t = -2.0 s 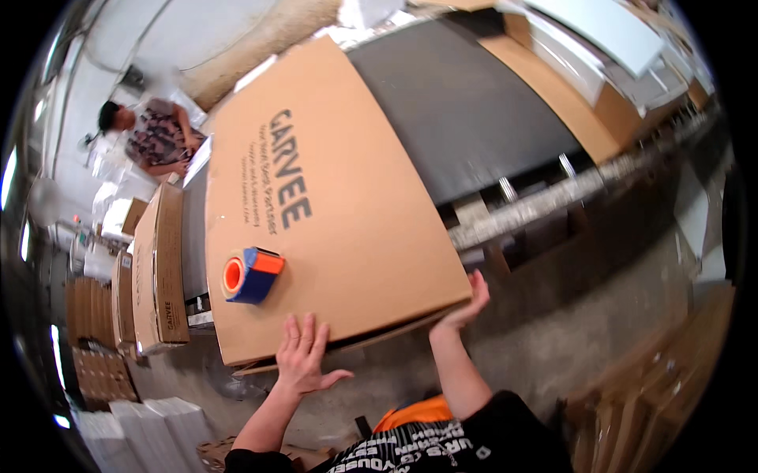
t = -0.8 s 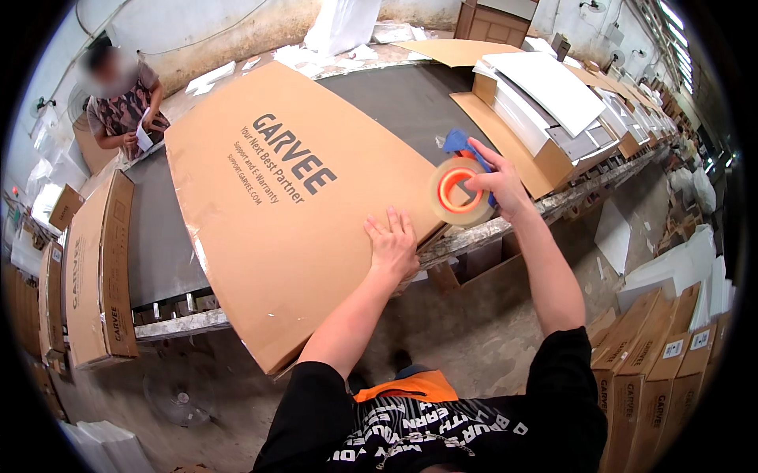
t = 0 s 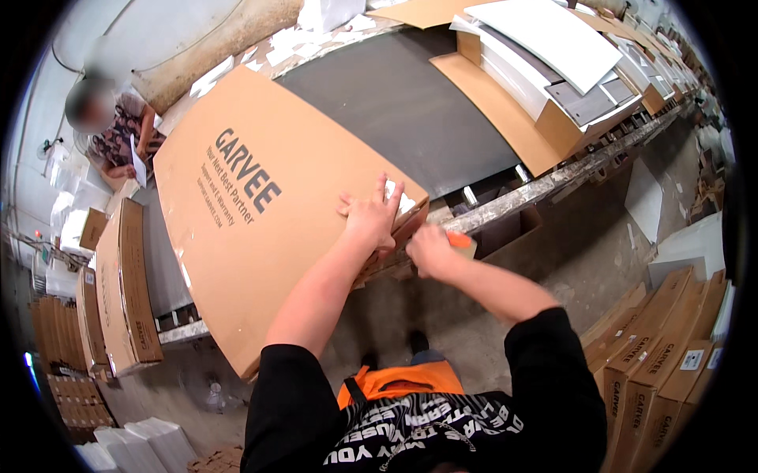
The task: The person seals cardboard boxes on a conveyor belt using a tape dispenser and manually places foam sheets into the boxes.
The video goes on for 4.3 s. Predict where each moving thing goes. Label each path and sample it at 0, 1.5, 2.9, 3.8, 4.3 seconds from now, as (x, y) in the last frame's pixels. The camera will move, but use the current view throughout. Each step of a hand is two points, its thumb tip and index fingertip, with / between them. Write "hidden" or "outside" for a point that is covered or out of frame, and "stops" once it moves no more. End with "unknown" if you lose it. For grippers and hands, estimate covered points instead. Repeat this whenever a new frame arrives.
large GARVEE cardboard box: (270, 207) (246, 224) (267, 210) (238, 253) (242, 263)
blue and orange tape dispenser: (456, 245) (329, 359) (364, 294) (217, 369) (256, 394)
left hand: (376, 251)/(397, 184) (277, 352)/(249, 328) (414, 226)/(400, 221) (245, 362)/(260, 364) (242, 375)/(263, 360)
right hand: (424, 267)/(423, 252) (334, 369)/(328, 359) (370, 301)/(378, 271) (217, 359)/(226, 349) (270, 378)/(275, 353)

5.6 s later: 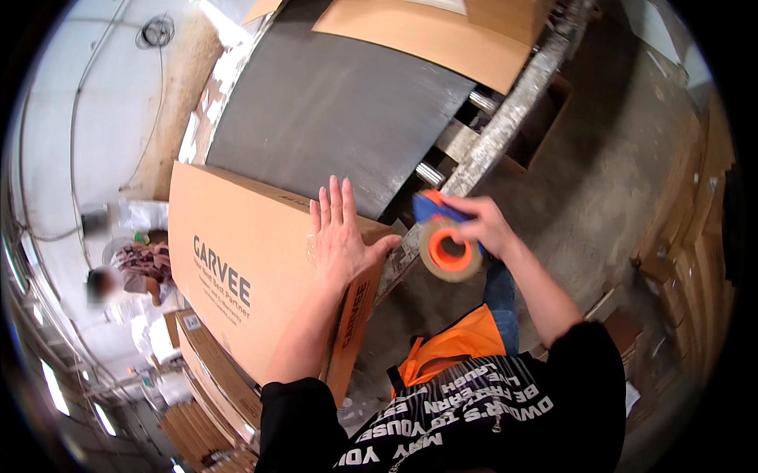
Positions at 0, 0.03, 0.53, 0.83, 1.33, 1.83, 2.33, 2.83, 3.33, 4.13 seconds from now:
large GARVEE cardboard box: (263, 278) (261, 275) (252, 235) (245, 257) (266, 261) (253, 264) (240, 240) (265, 206) (311, 205) (263, 242)
blue and orange tape dispenser: (447, 238) (436, 219) (423, 291) (417, 318) (334, 263) (333, 238) (223, 134) (218, 248) (218, 248) (190, 225)
left hand: (394, 237)/(345, 184) (395, 238)/(341, 186) (383, 231)/(373, 235) (373, 215)/(360, 214) (291, 380)/(276, 388) (332, 315)/(316, 307) (438, 241)/(407, 188) (253, 346)/(260, 345) (280, 372)/(284, 361) (228, 338)/(226, 336)
right hand: (452, 238)/(433, 202) (441, 215)/(416, 183) (409, 296)/(412, 284) (436, 321)/(399, 287) (353, 264)/(362, 223) (353, 230)/(365, 190) (261, 114)/(261, 83) (273, 194)/(270, 179) (332, 204)/(319, 196) (221, 192)/(222, 147)

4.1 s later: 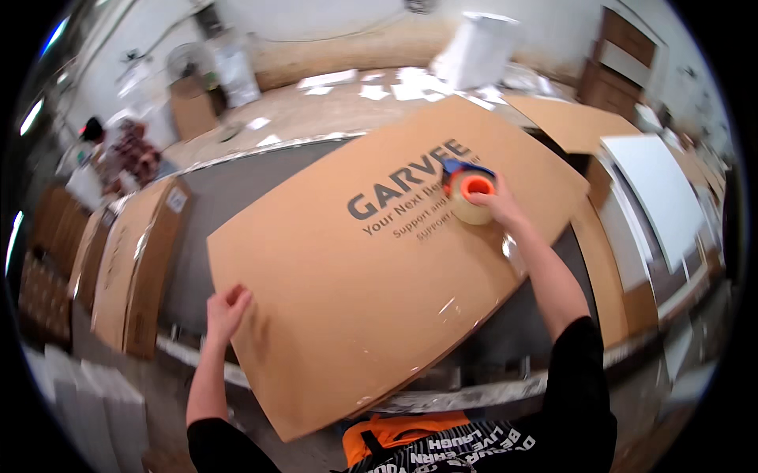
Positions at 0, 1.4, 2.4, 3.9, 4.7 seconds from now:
large GARVEE cardboard box: (391, 254) (402, 346) (412, 306) (376, 280) (394, 282)
blue and orange tape dispenser: (470, 192) (439, 256) (439, 256) (421, 222) (581, 346)
left hand: (247, 286)/(240, 277) (233, 358)/(236, 371) (288, 403)/(271, 400) (504, 400)/(528, 363) (503, 382)/(507, 335)
right hand: (463, 194)/(483, 168) (471, 447)/(503, 433) (513, 372)/(528, 353) (430, 219)/(410, 192) (578, 345)/(578, 313)

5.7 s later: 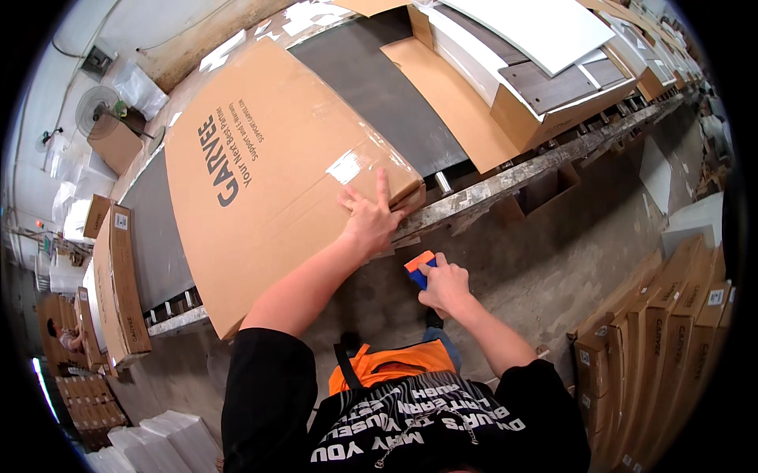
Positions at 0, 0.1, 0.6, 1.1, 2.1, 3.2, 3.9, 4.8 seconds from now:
large GARVEE cardboard box: (275, 177) (265, 184) (215, 219) (204, 221) (272, 152) (213, 232) (220, 250) (261, 211)
blue and orange tape dispenser: (426, 277) (420, 285) (279, 315) (283, 321) (458, 222) (237, 361) (267, 336) (370, 362)
left hand: (381, 228)/(405, 206) (381, 226)/(406, 204) (266, 317)/(246, 288) (271, 315)/(254, 293) (396, 221)/(380, 181) (262, 324)/(268, 315) (239, 337)/(256, 320) (299, 294)/(322, 266)
right hand: (429, 294)/(425, 272) (419, 298)/(417, 275) (285, 317)/(276, 290) (282, 335)/(289, 321) (471, 217)/(444, 201) (235, 368)/(250, 347) (273, 344)/(286, 320) (366, 371)/(386, 352)

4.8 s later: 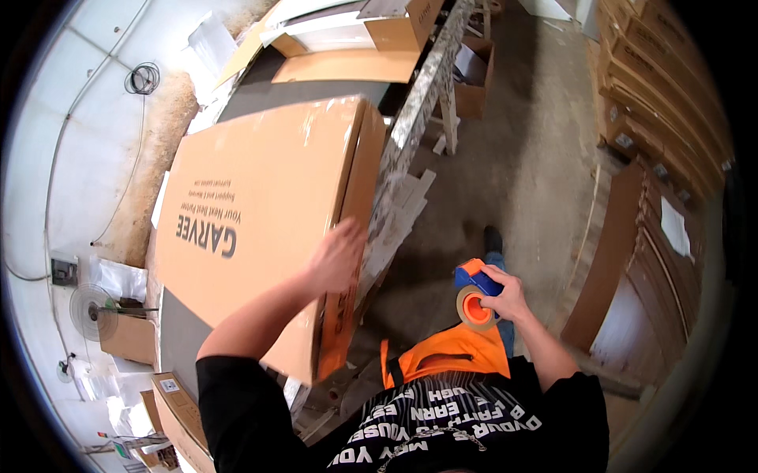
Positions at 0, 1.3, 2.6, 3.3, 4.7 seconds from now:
large GARVEE cardboard box: (267, 225) (254, 175) (234, 117) hidden hidden
blue and orange tape dispenser: (477, 296) (430, 229) (542, 46) (526, 23) outside
single white foam sheet: outside outside outside (354, 8) hidden
left hand: (360, 283)/(359, 240) (364, 168)/(347, 151) (314, 54)/(314, 57) (321, 49)/(304, 61) outside
right hand: (481, 303)/(481, 271) (450, 226)/(429, 235) (544, 46)/(546, 38) (526, 22)/(529, 19) outside

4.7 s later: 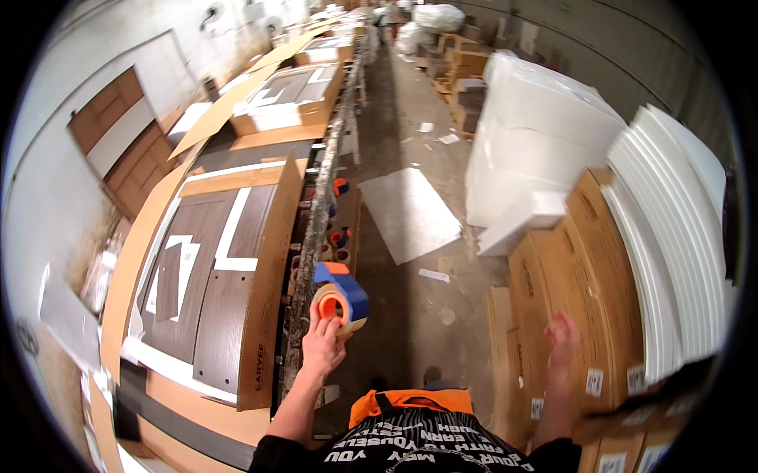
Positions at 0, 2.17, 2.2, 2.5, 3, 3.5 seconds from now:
bundle of white foam sheets: (685, 201) (706, 204) (706, 204) (706, 201) (706, 190) (712, 175)
left hand: (345, 336)/(339, 321) (642, 88)/(633, 98) (641, 91)/(635, 103) (638, 89)/(645, 111) (624, 81)/(633, 94) (613, 74)/(624, 85)

